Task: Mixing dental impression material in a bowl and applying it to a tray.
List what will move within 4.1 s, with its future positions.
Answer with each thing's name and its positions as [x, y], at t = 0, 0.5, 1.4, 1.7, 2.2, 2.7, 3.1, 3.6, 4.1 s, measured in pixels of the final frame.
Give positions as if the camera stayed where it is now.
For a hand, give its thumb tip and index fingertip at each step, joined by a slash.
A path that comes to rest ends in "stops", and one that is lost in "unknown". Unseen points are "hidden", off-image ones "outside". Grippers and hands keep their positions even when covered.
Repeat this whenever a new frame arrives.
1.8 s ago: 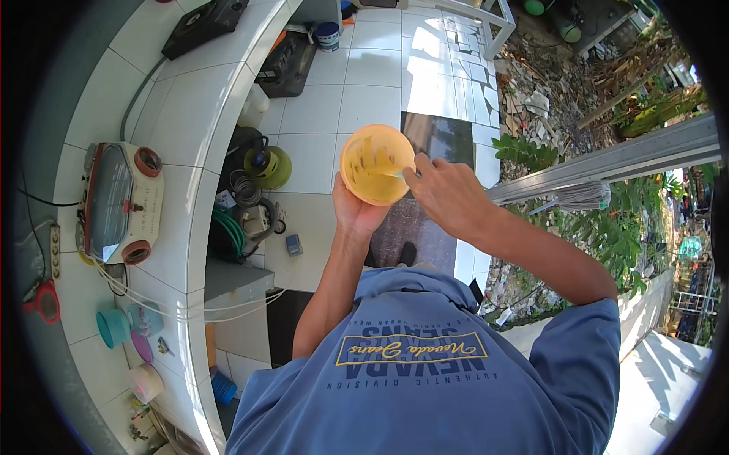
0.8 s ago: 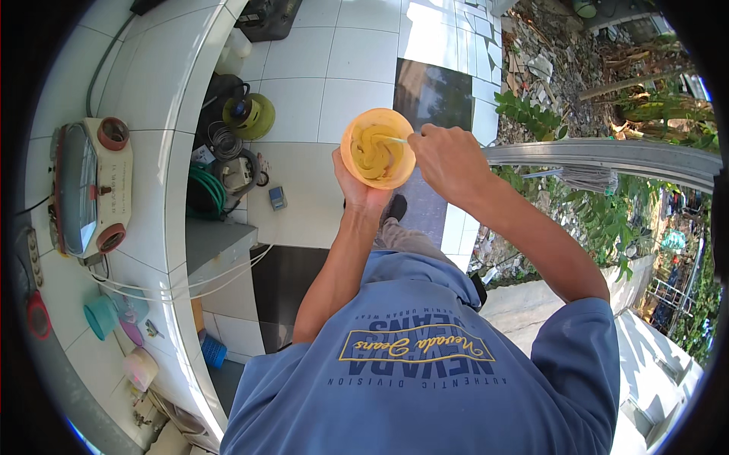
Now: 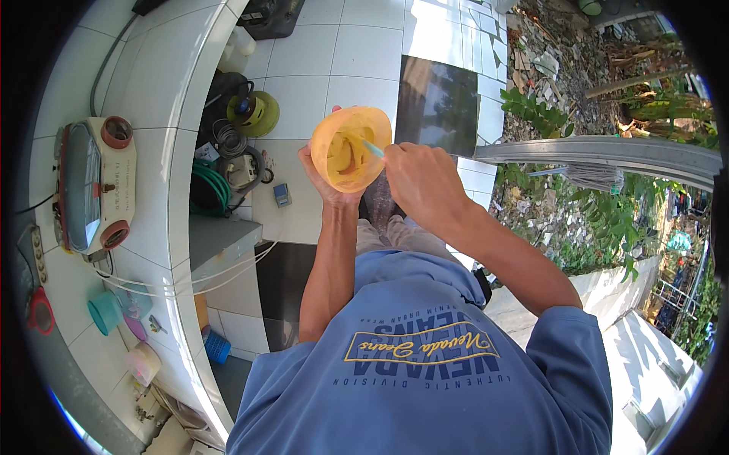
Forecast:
orange mixing bowl: [350, 148] [343, 147] [344, 142] [341, 153] [334, 186] [282, 235] [317, 331] [308, 383] [284, 400]
blue mixing spatula: [375, 150] [370, 163] [371, 114] [347, 158] [323, 205] [320, 257] [323, 359] [303, 402] [300, 405]
left hand: [306, 138]/[332, 109] [300, 137]/[327, 109] [305, 141]/[323, 119] [304, 152]/[323, 130] [306, 156]/[336, 141] [241, 242]/[259, 212] [282, 334]/[294, 318] [283, 388]/[284, 379] [274, 405]/[267, 398]
right hand: [390, 182]/[391, 176] [393, 180]/[396, 174] [398, 131]/[404, 131] [378, 166]/[374, 165] [356, 184]/[348, 173] [373, 258]/[372, 245] [368, 356]/[343, 355] [336, 400]/[317, 399] [305, 409]/[307, 402]

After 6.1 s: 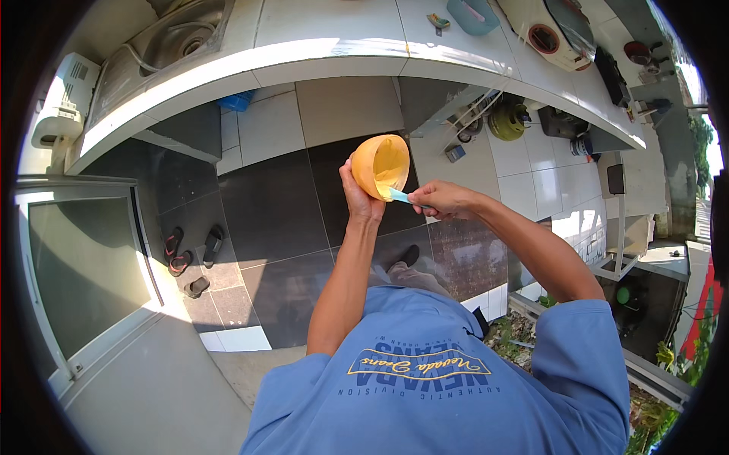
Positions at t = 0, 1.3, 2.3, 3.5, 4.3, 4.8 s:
orange mixing bowl: [380, 167] [387, 169] [363, 167] [378, 45] outside outside
blue mixing spatula: [400, 196] [420, 164] [387, 175] [412, 47] [393, 1] outside
left hand: [351, 158]/[370, 147] [350, 162]/[371, 150] [324, 158]/[351, 141] [345, 38]/[363, 33] outside outside
right hand: [424, 171]/[433, 183] [421, 184]/[430, 197] [408, 182]/[411, 181] [429, 51]/[422, 57] [415, 6]/[409, 7] outside

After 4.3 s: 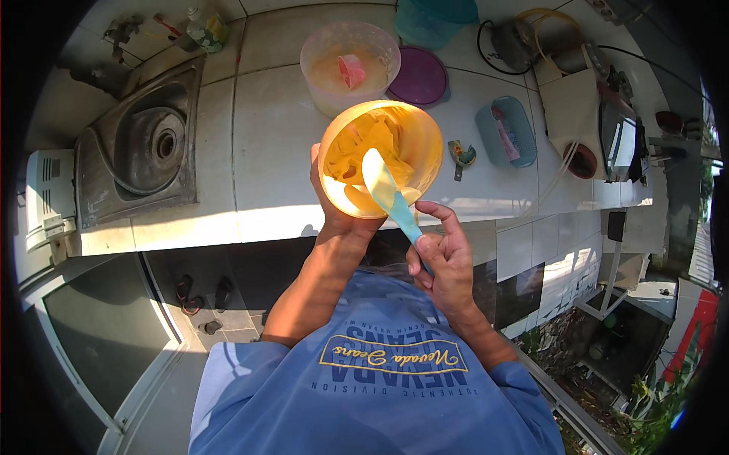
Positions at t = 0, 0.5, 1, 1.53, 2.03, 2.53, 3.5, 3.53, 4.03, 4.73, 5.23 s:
orange mixing bowl: [380, 158] [365, 166] [389, 164] [410, 161] [406, 152] [402, 130] [432, 160] [433, 161] [422, 149] [414, 147] [392, 162]
blue mixing spatula: [398, 207] [437, 209] [424, 215] [450, 186] [448, 216] [440, 192] [471, 173] [472, 173] [502, 202] [468, 211] [441, 219]
left hand: [327, 142]/[363, 127] [310, 136]/[355, 112] [338, 135]/[372, 124] [349, 131]/[394, 124] [360, 127]/[398, 118] [344, 112]/[383, 96] [380, 129]/[424, 120] [381, 128]/[425, 119] [364, 119]/[415, 104] [355, 120]/[401, 102] [344, 148]/[379, 131]
right hand: [425, 243]/[418, 214] [465, 234]/[461, 210] [454, 225]/[440, 215] [495, 210]/[488, 192] [470, 228]/[463, 209] [458, 221]/[462, 197] [499, 188]/[492, 171] [498, 187]/[491, 171] [533, 214]/[525, 194] [511, 228]/[505, 211] [476, 226]/[459, 219]

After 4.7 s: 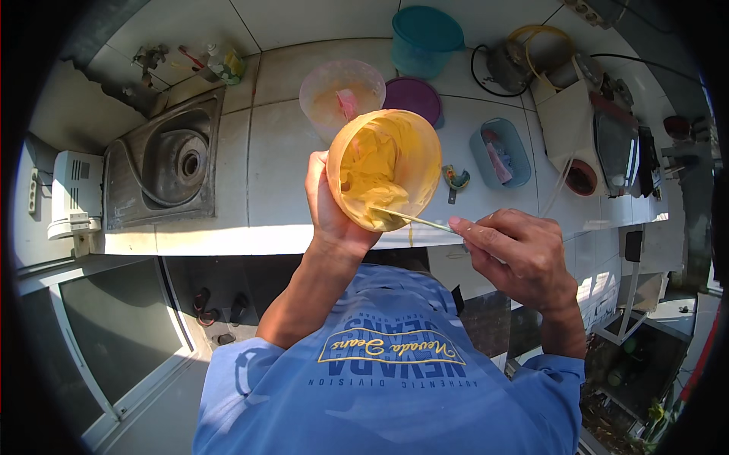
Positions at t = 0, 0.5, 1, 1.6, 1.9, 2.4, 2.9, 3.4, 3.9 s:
orange mixing bowl: [384, 169] [373, 185] [370, 176] [391, 204] [351, 223] [343, 235] [343, 235] [368, 221] [346, 211]
blue mixing spatula: [426, 223] [414, 235] [412, 253] [433, 246] [475, 201] [470, 186] [469, 188] [416, 229] [367, 233]
left hand: [333, 149]/[371, 131] [330, 173]/[362, 158] [331, 167]/[356, 152] [355, 183]/[379, 175] [314, 211]/[336, 201] [310, 231]/[329, 212] [312, 232]/[329, 212] [339, 216]/[359, 204] [325, 208]/[351, 196]
right hand: [474, 239]/[458, 222] [447, 240]/[433, 235] [433, 278]/[429, 254] [460, 247]/[445, 241] [486, 213]/[480, 205] [485, 200]/[481, 187] [483, 202]/[479, 190] [446, 236]/[439, 213] [447, 197]/[460, 198]

